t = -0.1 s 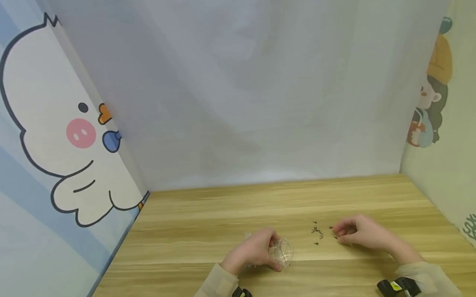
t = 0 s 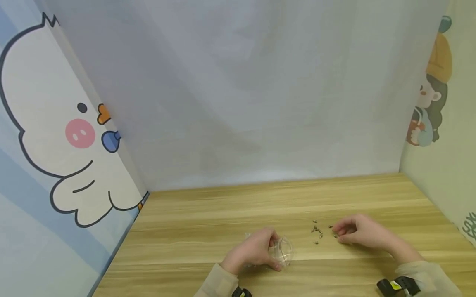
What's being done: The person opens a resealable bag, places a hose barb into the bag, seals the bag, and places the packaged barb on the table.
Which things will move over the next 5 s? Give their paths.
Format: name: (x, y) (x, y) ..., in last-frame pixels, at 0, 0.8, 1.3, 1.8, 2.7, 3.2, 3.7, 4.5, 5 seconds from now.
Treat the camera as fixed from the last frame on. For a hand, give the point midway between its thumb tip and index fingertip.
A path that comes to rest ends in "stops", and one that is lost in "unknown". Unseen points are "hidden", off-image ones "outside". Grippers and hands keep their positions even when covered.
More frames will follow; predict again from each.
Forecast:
small black screw: (335, 236) (334, 236) (334, 236) (332, 236) (299, 246) (286, 249) hidden hidden hidden
right hand: (327, 231) (325, 231) (326, 232) (324, 233) (294, 242) (283, 243) (284, 242) (293, 233) (322, 217)

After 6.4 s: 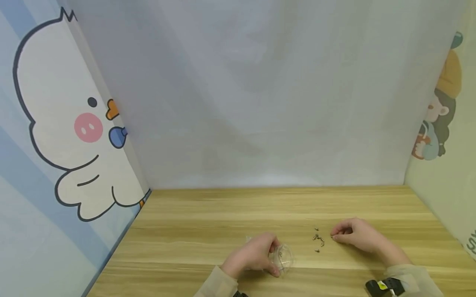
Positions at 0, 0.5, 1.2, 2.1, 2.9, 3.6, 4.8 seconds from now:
small black screw: (332, 236) (332, 235) (333, 235) (304, 246) (290, 255) (284, 254) hidden
right hand: (324, 232) (324, 231) (324, 231) (297, 242) (284, 250) (280, 250) (301, 236)

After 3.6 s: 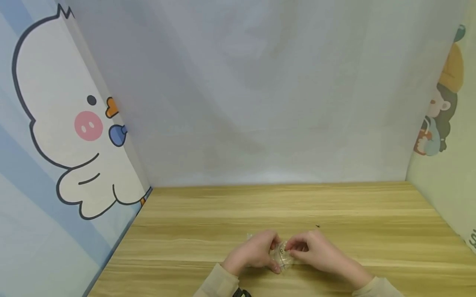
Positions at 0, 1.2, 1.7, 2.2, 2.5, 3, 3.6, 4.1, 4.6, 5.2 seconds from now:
small black screw: (323, 241) (323, 241) (323, 241) (323, 241) (323, 241) (323, 242) (324, 243) (325, 243) (325, 243) (309, 243)
right hand: (281, 246) (302, 232) (310, 228) (316, 233) (316, 236) (316, 237) (317, 238) (317, 239) (317, 238) (302, 239)

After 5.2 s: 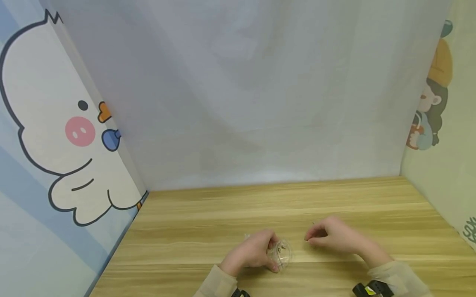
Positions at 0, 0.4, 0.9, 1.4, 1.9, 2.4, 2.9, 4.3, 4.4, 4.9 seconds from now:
small black screw: (306, 241) (292, 246) (285, 250) hidden hidden hidden hidden hidden hidden hidden
right hand: (299, 237) (286, 242) (280, 245) (282, 245) (286, 238) (302, 223) (311, 226) (313, 233) stops

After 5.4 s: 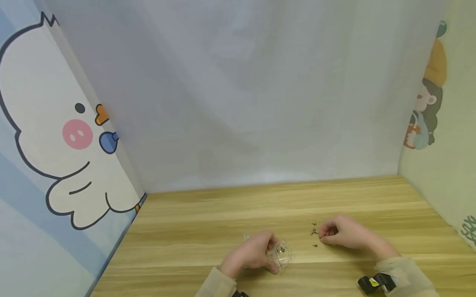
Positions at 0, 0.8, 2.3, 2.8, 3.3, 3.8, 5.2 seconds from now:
small black screw: (320, 238) (321, 237) (288, 250) hidden hidden hidden hidden
right hand: (313, 235) (314, 234) (283, 246) (281, 240) (296, 227) (311, 236) (308, 238)

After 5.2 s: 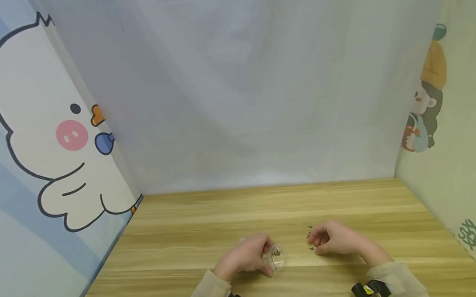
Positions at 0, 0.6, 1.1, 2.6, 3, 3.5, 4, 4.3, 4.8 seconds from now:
small black screw: (311, 248) (311, 248) (311, 248) (312, 251) (311, 251) (305, 253) (286, 255) (281, 257) (281, 256)
right hand: (305, 243) (304, 243) (305, 244) (304, 245) (304, 246) (299, 247) (281, 251) (276, 252) (276, 251)

